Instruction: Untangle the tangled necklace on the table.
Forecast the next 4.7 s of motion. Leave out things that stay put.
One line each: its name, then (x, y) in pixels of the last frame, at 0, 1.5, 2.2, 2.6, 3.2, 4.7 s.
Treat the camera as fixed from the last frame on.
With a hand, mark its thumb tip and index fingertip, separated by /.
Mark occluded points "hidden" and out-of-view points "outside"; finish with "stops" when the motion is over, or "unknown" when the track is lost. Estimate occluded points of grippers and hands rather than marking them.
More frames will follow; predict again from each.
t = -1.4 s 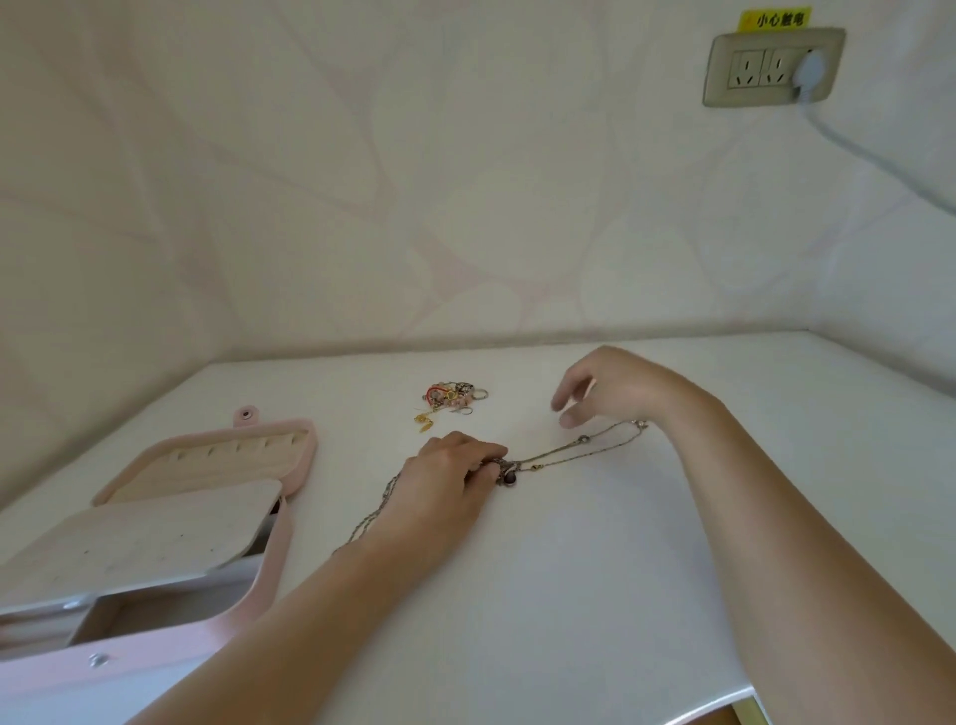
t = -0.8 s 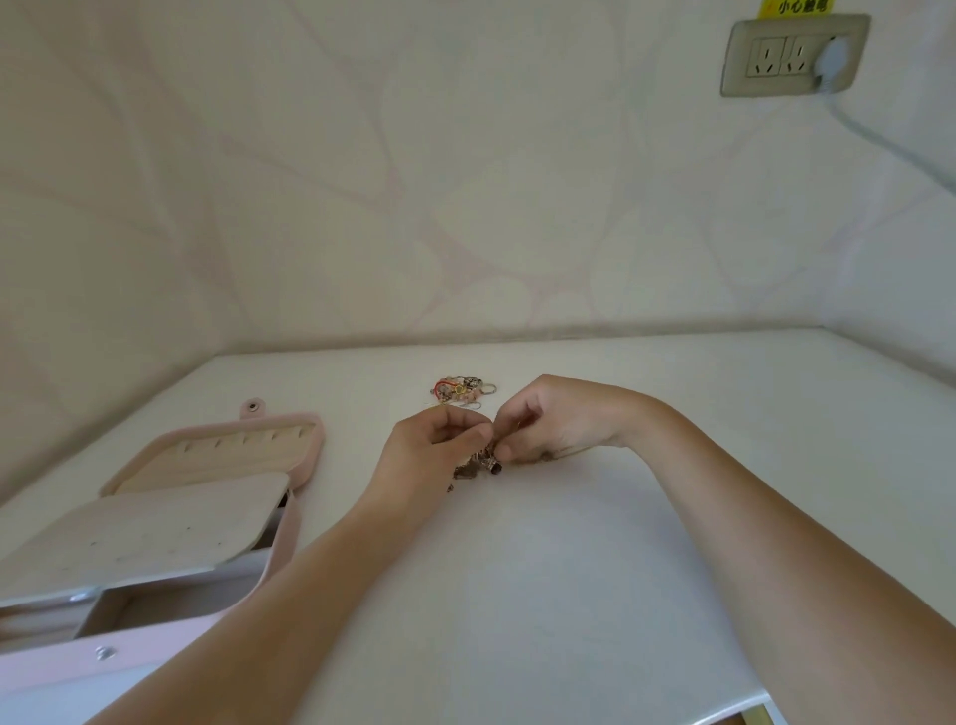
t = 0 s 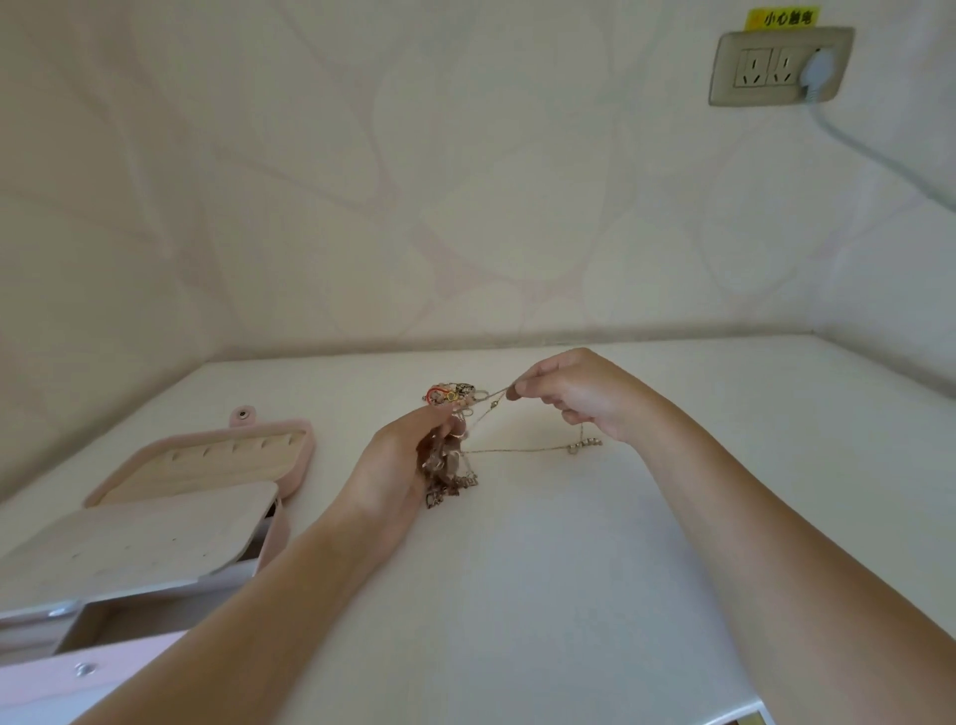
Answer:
tangled metal chain necklaces: (448, 463) (437, 477) (451, 463) (439, 451) (433, 447) (490, 451)
left hand: (449, 411)/(448, 432) (445, 434)/(452, 441) (453, 432)/(458, 370) (443, 425)/(451, 355) (420, 435)/(429, 352) (456, 439)/(462, 405)
right hand: (523, 391)/(511, 401) (586, 398)/(588, 405) (495, 449)/(480, 442) (449, 444)/(445, 438) (453, 405)/(446, 411) (486, 368)/(494, 382)

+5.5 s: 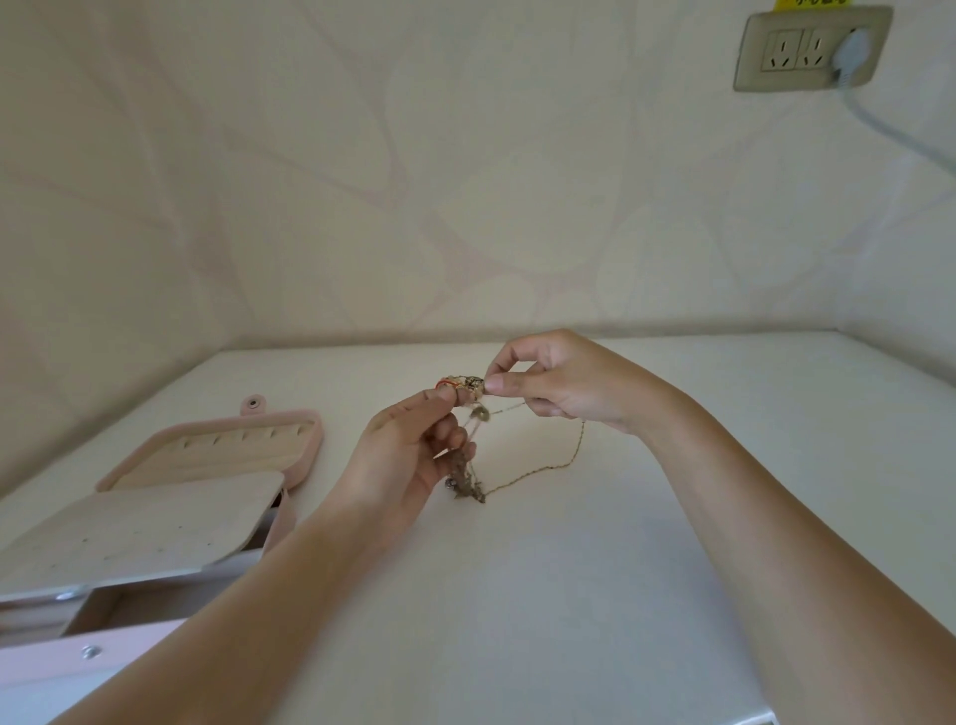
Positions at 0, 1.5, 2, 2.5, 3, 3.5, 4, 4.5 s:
tangled metal chain necklaces: (468, 471) (445, 473) (441, 474) (449, 463) (431, 472) (429, 476) (427, 475) (433, 481)
left hand: (451, 393)/(474, 398) (481, 407)/(467, 360) (462, 397)/(458, 357) (456, 393)/(448, 351) (441, 387)/(438, 344) (440, 384)/(450, 337) (443, 385)/(437, 341) (453, 398)/(445, 341)
right hand: (480, 383)/(491, 395) (476, 426)/(490, 415) (467, 420)/(460, 406) (479, 419)/(469, 419) (469, 395)/(463, 395) (458, 369)/(464, 393) (473, 375)/(471, 391) (505, 352)/(499, 368)

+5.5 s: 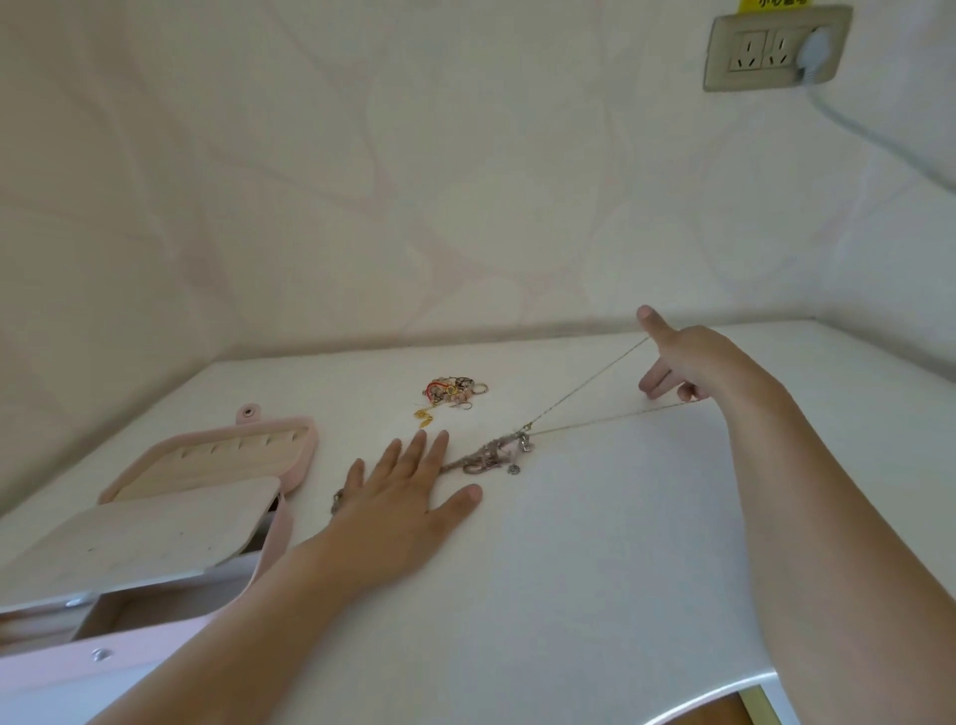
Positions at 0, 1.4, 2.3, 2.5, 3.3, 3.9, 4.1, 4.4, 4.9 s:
tangled metal chain necklaces: (490, 453) (456, 446) (442, 446) (453, 451) (445, 448) (432, 446) (434, 445) (429, 449) (441, 454)
left hand: (473, 485)/(445, 425) (444, 435)/(446, 451) (440, 431)/(451, 433) (453, 439)/(460, 432) (449, 402)/(448, 422) (418, 394)/(399, 413) (420, 383)/(408, 416) (417, 389)/(417, 410) (455, 412)/(439, 417)
right hand: (645, 307)/(642, 398) (460, 422)/(460, 429) (452, 372)/(459, 388) (458, 366)/(468, 378) (456, 351)/(494, 404) (479, 326)/(524, 369) (494, 340)/(514, 372) (482, 416)/(448, 407) (461, 382)/(462, 380)

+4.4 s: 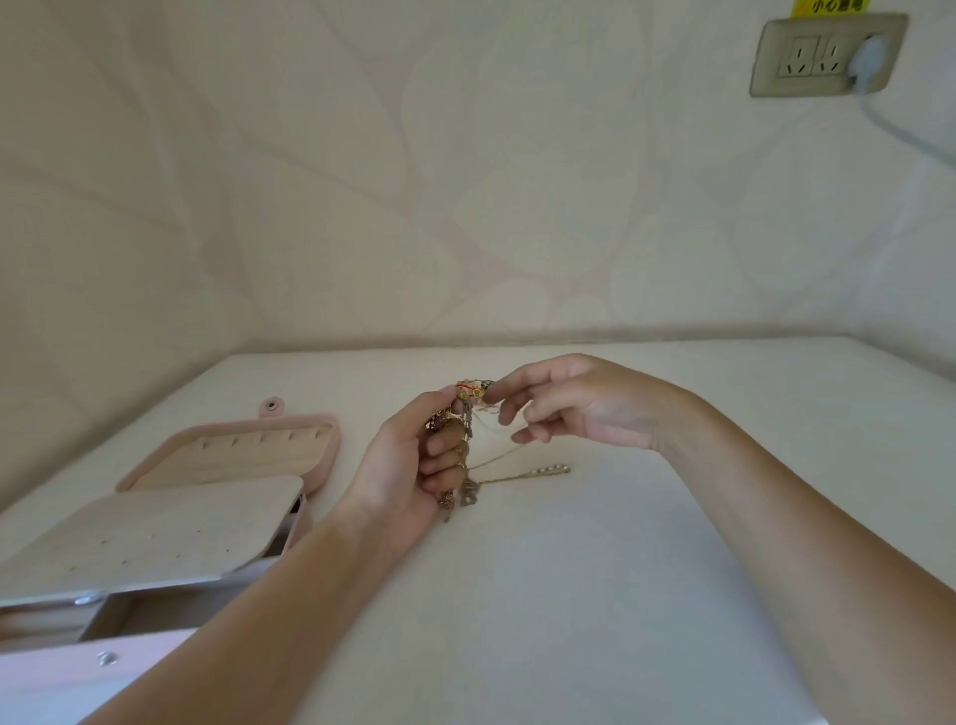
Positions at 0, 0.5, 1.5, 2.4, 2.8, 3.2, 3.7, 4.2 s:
tangled metal chain necklaces: (465, 453) (479, 459) (505, 461) (481, 458) (483, 472) (476, 463) (487, 487) (490, 502)
left hand: (455, 389)/(455, 412) (496, 415)/(481, 420) (453, 451)/(476, 420) (483, 401)/(484, 414) (518, 425)/(524, 452) (477, 394)/(504, 408) (486, 443)/(542, 428) (495, 441)/(540, 438)
right hand: (520, 420)/(485, 410) (502, 384)/(504, 381) (538, 320)/(545, 332) (582, 334)/(572, 332) (611, 374)/(550, 358) (572, 437)/(547, 450) (565, 473)/(540, 479) (503, 461)/(480, 435)

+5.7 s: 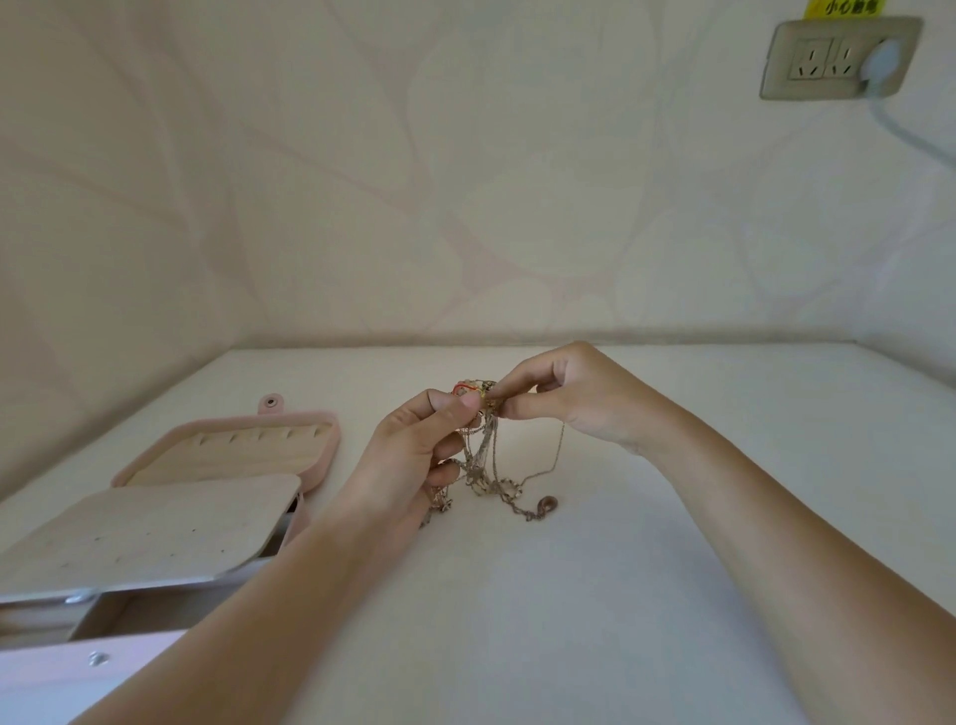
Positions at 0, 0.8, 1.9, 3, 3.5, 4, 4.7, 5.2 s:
tangled metal chain necklaces: (482, 460) (483, 471) (481, 467) (490, 469) (489, 475) (493, 476) (484, 498) (485, 473)
left hand: (482, 403)/(462, 422) (494, 417)/(491, 428) (495, 409)/(496, 425) (497, 414)/(490, 421) (496, 434)/(491, 433) (494, 435)/(498, 418) (516, 474)/(508, 475) (495, 425)/(488, 441)
right hand: (498, 412)/(482, 399) (495, 415)/(478, 408) (487, 430)/(486, 423) (495, 400)/(505, 396) (505, 435)/(516, 416) (503, 413)/(496, 413) (496, 453)/(500, 441) (488, 436)/(493, 424)

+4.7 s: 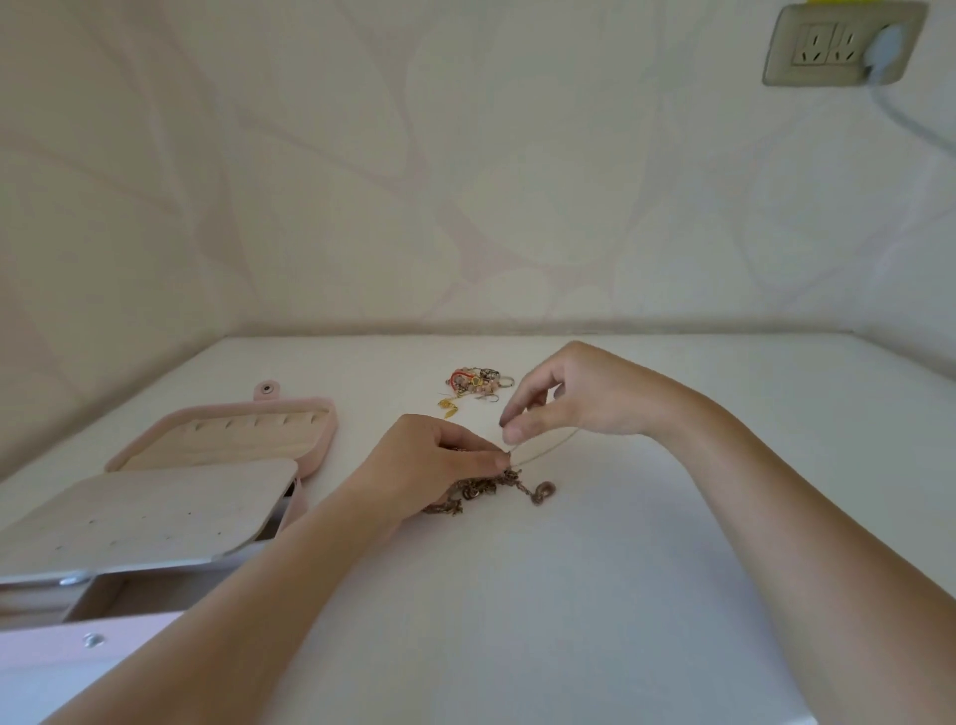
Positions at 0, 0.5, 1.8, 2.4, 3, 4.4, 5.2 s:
tangled metal chain necklaces: (482, 483) (484, 458) (479, 439) (462, 443) (459, 451) (516, 468) (510, 476)
left hand: (515, 459)/(506, 461) (494, 410)/(487, 427) (456, 357)/(450, 380) (449, 374)/(474, 342) (434, 376)/(449, 351) (501, 424)/(513, 383) (432, 339)/(474, 332)
right hand: (495, 438)/(499, 427) (487, 422)/(492, 410) (530, 351)/(501, 369) (481, 433)/(463, 402) (467, 383)/(453, 377) (504, 366)/(446, 323) (586, 305)/(588, 312)

